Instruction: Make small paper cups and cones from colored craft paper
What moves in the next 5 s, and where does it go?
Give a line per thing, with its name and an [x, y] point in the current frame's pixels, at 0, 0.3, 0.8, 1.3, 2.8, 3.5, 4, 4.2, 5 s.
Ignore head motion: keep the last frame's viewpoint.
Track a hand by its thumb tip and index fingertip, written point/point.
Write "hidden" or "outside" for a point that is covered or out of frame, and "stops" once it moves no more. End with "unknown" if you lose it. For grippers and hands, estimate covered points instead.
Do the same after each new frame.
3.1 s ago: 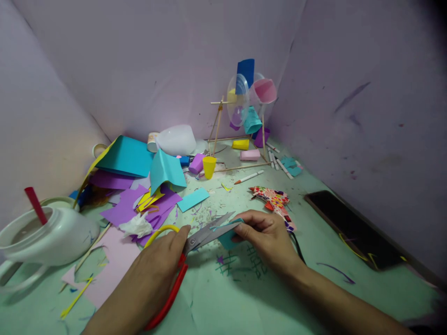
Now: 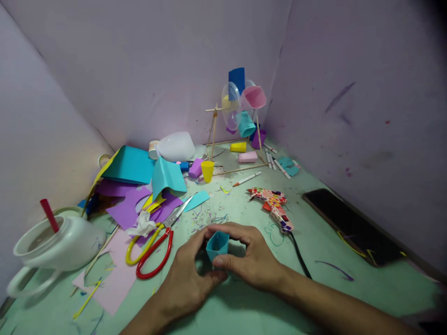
teal paper tube: [218, 248] [217, 245] [213, 242] [208, 247] [208, 260] [208, 249] [202, 238] [210, 237] [231, 215]
left hand: [226, 264]/[223, 233] [223, 263]/[220, 230] [217, 263]/[215, 223] [206, 265]/[210, 230] [222, 285]/[214, 227] [216, 258]/[215, 237] [211, 250]/[200, 214] [214, 253]/[200, 209] [177, 231]/[179, 221]
right hand: [211, 263]/[205, 231] [210, 263]/[206, 224] [209, 263]/[206, 231] [221, 247]/[219, 216] [221, 235]/[221, 248] [218, 235]/[219, 237] [205, 260]/[202, 225] [204, 251]/[203, 226] [226, 220]/[226, 196]

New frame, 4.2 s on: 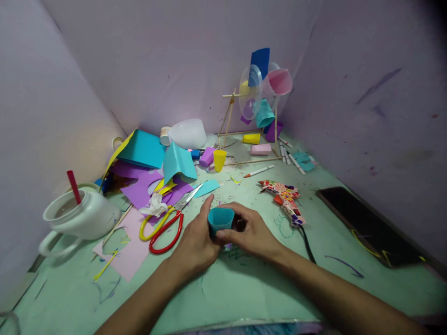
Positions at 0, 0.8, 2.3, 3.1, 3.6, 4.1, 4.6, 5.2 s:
teal paper tube: [221, 221] [244, 202] [233, 234] [234, 232] [234, 230] [242, 210] [238, 212] [239, 237]
left hand: [224, 236]/[211, 195] [188, 214]/[190, 204] [209, 203]/[236, 204] [211, 201]/[242, 201] [212, 201]/[239, 203] [207, 199]/[229, 197] [202, 198]/[222, 194] [209, 201]/[235, 200]
right hand: [215, 233]/[215, 211] [238, 206]/[239, 184] [225, 254]/[218, 222] unknown

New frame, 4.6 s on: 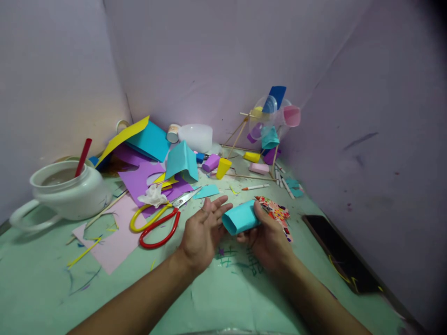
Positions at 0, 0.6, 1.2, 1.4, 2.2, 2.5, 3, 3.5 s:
teal paper tube: [242, 218] [240, 242] [237, 245] [240, 246] [245, 247] [238, 254] [239, 251] [231, 247]
left hand: [209, 198]/[227, 199] [212, 203]/[236, 207] [216, 205]/[239, 211] [216, 205]/[239, 211] unknown
right hand: [251, 200]/[242, 209] [236, 250]/[238, 226] [230, 254]/[234, 228] [228, 258]/[233, 230] [239, 252]/[233, 234] [241, 241]/[232, 235] [241, 240]/[232, 233] [228, 236]/[226, 230]

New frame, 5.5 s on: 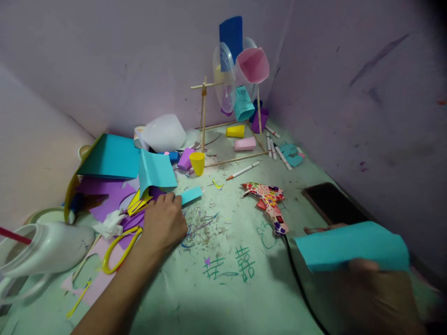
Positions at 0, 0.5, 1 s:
teal paper tube: hidden [391, 269] [324, 293]
small teal paper strip: [188, 196] [242, 260] [238, 264]
left hand: [178, 211]/[181, 207] [213, 286]/[233, 268] [218, 300]/[231, 283]

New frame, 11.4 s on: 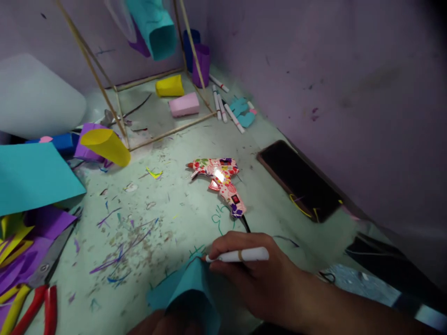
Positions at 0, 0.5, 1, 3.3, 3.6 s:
white pen: [237, 256] [250, 287] [262, 330] outside outside
right hand: [217, 263]/[209, 267] [227, 295]/[220, 297] [231, 329]/[221, 331] outside outside/[225, 321]

